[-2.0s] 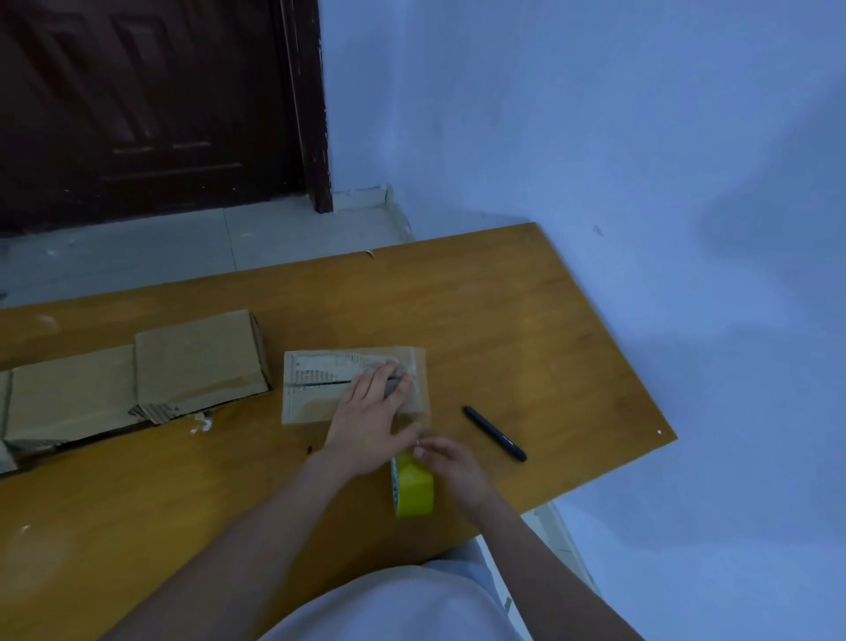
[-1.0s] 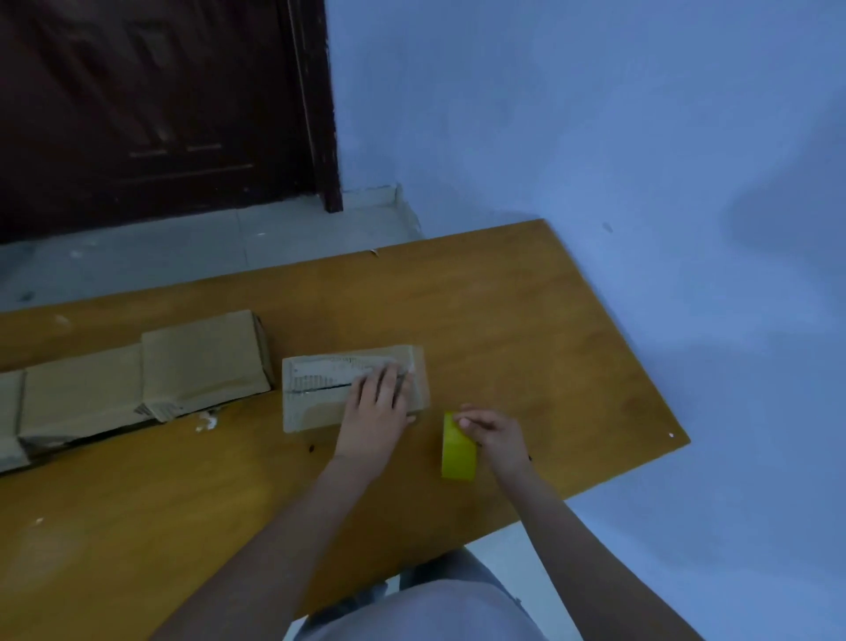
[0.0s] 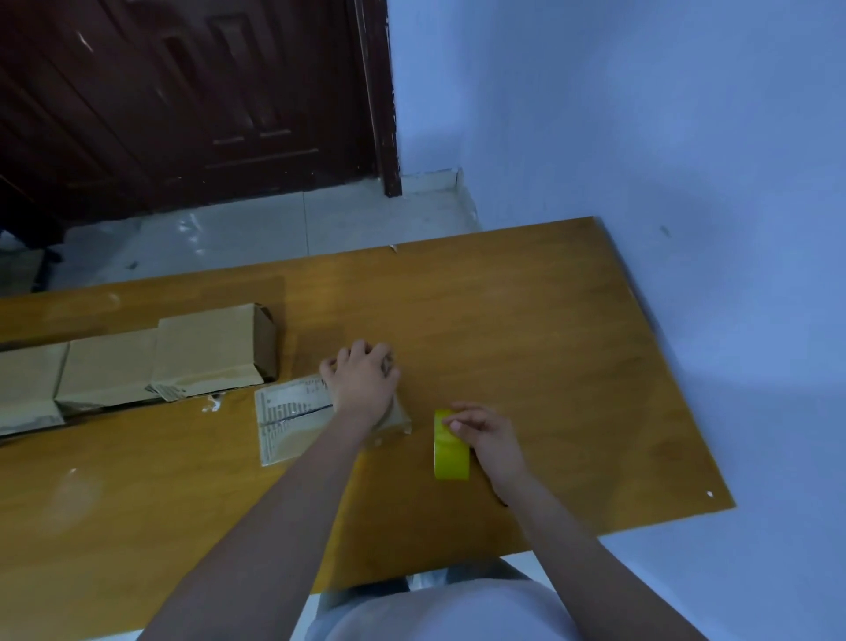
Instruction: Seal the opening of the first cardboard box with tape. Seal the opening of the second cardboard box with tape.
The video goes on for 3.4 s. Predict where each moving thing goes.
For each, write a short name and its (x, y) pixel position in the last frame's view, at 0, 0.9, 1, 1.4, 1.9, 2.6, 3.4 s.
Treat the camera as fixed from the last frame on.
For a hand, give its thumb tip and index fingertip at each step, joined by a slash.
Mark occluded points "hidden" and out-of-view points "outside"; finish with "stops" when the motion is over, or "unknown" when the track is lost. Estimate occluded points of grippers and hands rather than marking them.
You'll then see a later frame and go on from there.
cardboard box with printed label: (328, 416) (329, 419) (329, 419) (328, 420) (326, 421) (335, 408) (383, 262)
yellow tape roll: (451, 444) (453, 448) (453, 449) (453, 450) (453, 449) (430, 466) (437, 328)
left hand: (393, 359)/(388, 357) (396, 439)/(396, 419) (391, 436)/(393, 419) (401, 419)/(395, 405) (399, 383)/(398, 372) (287, 405)/(285, 407) (346, 279)/(328, 282)
right hand: (451, 425)/(444, 421) (449, 426)/(443, 424) (450, 425)/(444, 426) (452, 428)/(443, 429) (449, 427)/(444, 428) (410, 434)/(410, 444) (432, 308)/(423, 313)

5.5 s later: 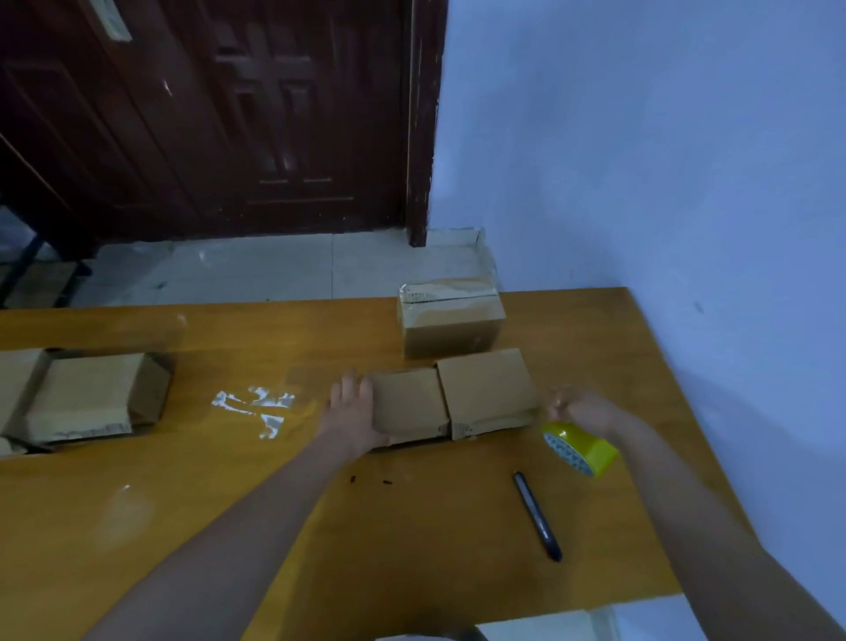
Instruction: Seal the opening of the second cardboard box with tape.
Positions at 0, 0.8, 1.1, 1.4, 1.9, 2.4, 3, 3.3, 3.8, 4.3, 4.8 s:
yellow tape roll: (579, 448) (440, 489) (439, 476) (442, 468) (423, 417) (376, 380) (443, 483) (429, 475) (425, 477) stops
small cardboard box: (404, 407) (366, 452) (370, 452) (352, 464) (361, 462) (361, 462) (361, 462) (361, 462) (361, 462) (361, 462) (355, 452)
left hand: (392, 435)/(371, 379) (340, 528)/(335, 465) (355, 470)/(334, 448) (408, 439)/(396, 409) (411, 364)/(393, 375) (348, 371)/(353, 374) (295, 436)/(299, 452) (299, 433)/(296, 444) (287, 434)/(299, 432) (295, 430)/(290, 448) (314, 433)/(312, 453)
right hand: (551, 417)/(548, 416) (422, 453)/(415, 464) (417, 435)/(410, 447) (411, 427)/(407, 435) (399, 356)/(387, 355) (382, 374)/(377, 387) (411, 469)/(464, 472) (419, 455)/(447, 470) (406, 454)/(427, 465) (403, 453)/(419, 441) (401, 454)/(417, 448)

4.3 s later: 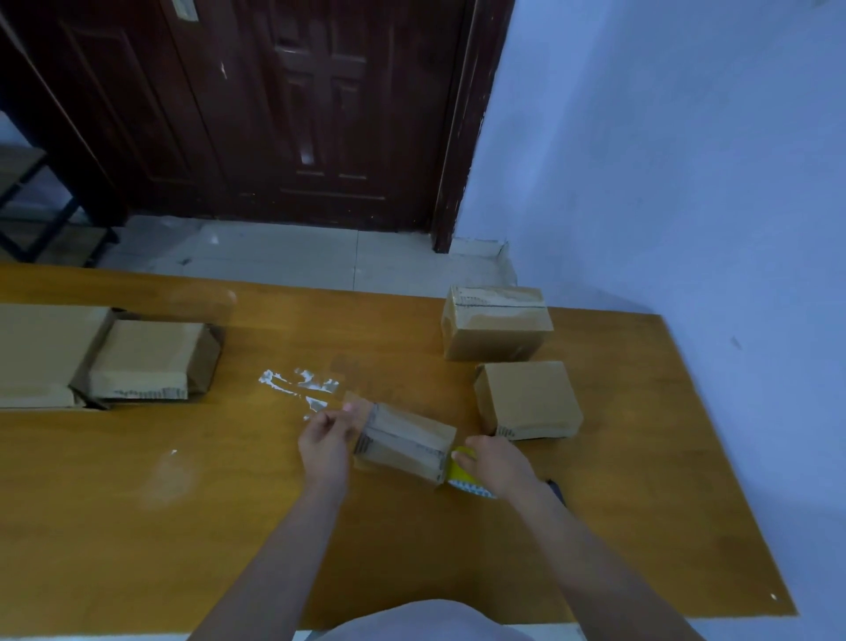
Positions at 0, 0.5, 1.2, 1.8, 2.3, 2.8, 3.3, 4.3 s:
yellow tape roll: (471, 474) (466, 475) (449, 511) (467, 540) (480, 544) (480, 544) (480, 544) (494, 556)
black pen-shaped cutter: (556, 494) (556, 494) (556, 494) (556, 494) (568, 515) (496, 500) (530, 481) (539, 477)
small cardboard box: (403, 444) (401, 443) (414, 439) (419, 443) (424, 442) (425, 444) (424, 443) (408, 431)
left hand: (353, 414)/(350, 430) (363, 420)/(357, 440) (414, 438)/(406, 433) (457, 489)/(425, 430) (471, 502)/(427, 430) (481, 507)/(427, 434) (479, 507)/(426, 434) (431, 477)/(417, 436)
right hand: (453, 448)/(464, 440) (451, 449)/(462, 445) (446, 506)/(439, 496) (456, 498)/(469, 518) (549, 510)/(570, 503) (488, 496)/(474, 487) (527, 478)/(528, 481) (487, 517)/(476, 519)

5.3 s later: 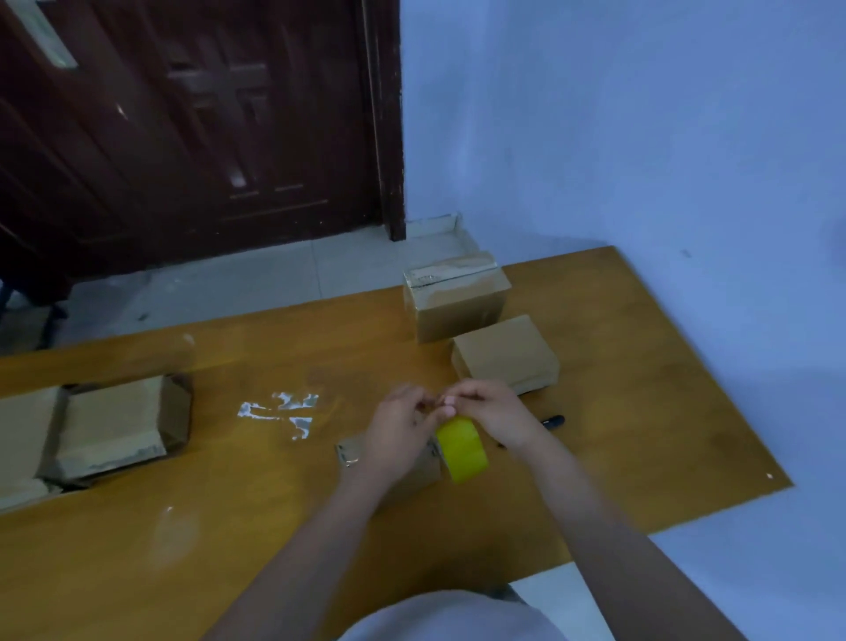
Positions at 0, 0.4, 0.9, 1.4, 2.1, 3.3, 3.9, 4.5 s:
yellow tape roll: (461, 447) (446, 414) (486, 517) (467, 507) (460, 505) (435, 523) (440, 531) (440, 531)
black pen-shaped cutter: (539, 428) (539, 428) (539, 428) (539, 428) (539, 428) (539, 428) (529, 431) (514, 491)
small cardboard box: (387, 465) (387, 465) (387, 465) (387, 465) (395, 468) (382, 451) (384, 443) (379, 453)
left hand: (455, 403)/(434, 418) (419, 372)/(408, 397) (434, 375)/(428, 403) (417, 391)/(414, 409) (410, 419)/(393, 429) (438, 475)/(422, 413) (441, 479)/(419, 412) (448, 485)/(418, 415)
right hand: (444, 398)/(437, 405) (461, 366)/(444, 369) (473, 465)/(503, 496) (456, 474)/(476, 504) (450, 471)/(462, 494) (435, 482)/(442, 519) (533, 454)/(526, 422) (512, 465)/(492, 471)

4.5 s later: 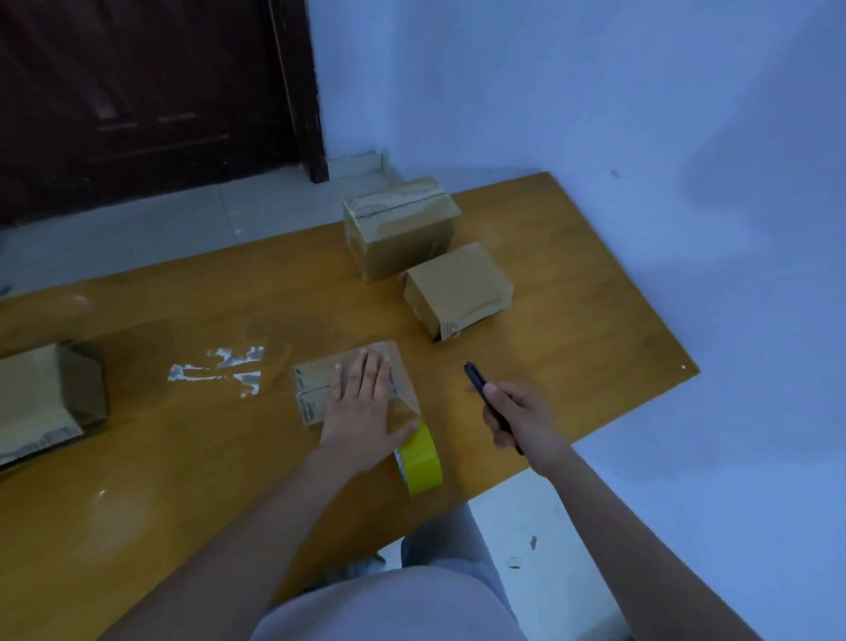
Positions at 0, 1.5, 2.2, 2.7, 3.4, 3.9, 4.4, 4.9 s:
yellow tape roll: (418, 460) (418, 467) (415, 475) (443, 425) (444, 420) (441, 422) (439, 425) (435, 430)
black pen-shaped cutter: (493, 406) (443, 395) stops
small cardboard box: (354, 389) (350, 390) (351, 385) (349, 387) (346, 390) (343, 388) (339, 389) (336, 387)
left hand: (423, 414)/(382, 351) (421, 420)/(380, 354) (398, 403)/(377, 374) (401, 359)/(379, 334) (395, 343)/(383, 347) (405, 346)/(397, 355) (386, 428)/(390, 395) (380, 414)/(392, 399)
right hand: (485, 384)/(465, 393) (407, 420)/(402, 425) (413, 443)/(405, 436) (443, 398)/(438, 390) (443, 394)/(438, 385) (439, 394)/(434, 386) (441, 397)/(435, 390) (441, 401)/(434, 395)

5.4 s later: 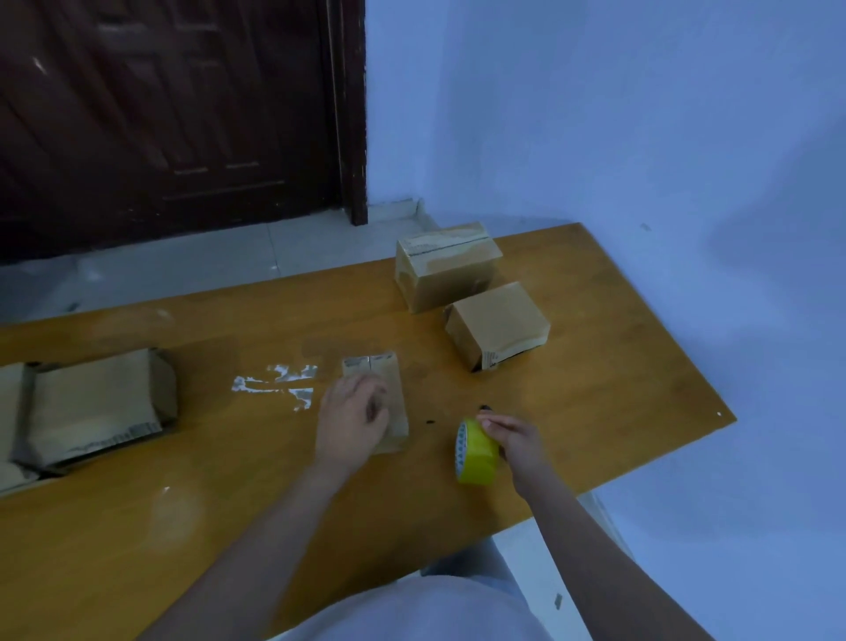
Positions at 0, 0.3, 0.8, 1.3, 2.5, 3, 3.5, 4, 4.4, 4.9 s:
yellow tape roll: (476, 453) (474, 453) (478, 402) (449, 345) (442, 449) (435, 446) (423, 448) (422, 453) (424, 469) (429, 469)
black pen-shaped cutter: (485, 410) (485, 410) (485, 410) (485, 410) (485, 410) (485, 410) (485, 410) (485, 410) (485, 410) (507, 424)
left hand: (387, 398)/(386, 393) (408, 423)/(381, 359) (464, 359)/(452, 368) (414, 300)/(408, 319) (401, 346)/(398, 360) (397, 365)/(392, 370) (388, 335)/(389, 326) (420, 407)/(401, 380) (424, 427)/(400, 390) (430, 429)/(405, 372)
right hand: (481, 423)/(475, 419) (473, 423)/(468, 419) (461, 354)/(449, 350) (463, 293)/(445, 294) (430, 428)/(438, 448) (432, 430)/(430, 431) (415, 440)/(411, 446) (417, 427)/(412, 438) (419, 432)/(426, 454) (505, 438)/(512, 429)

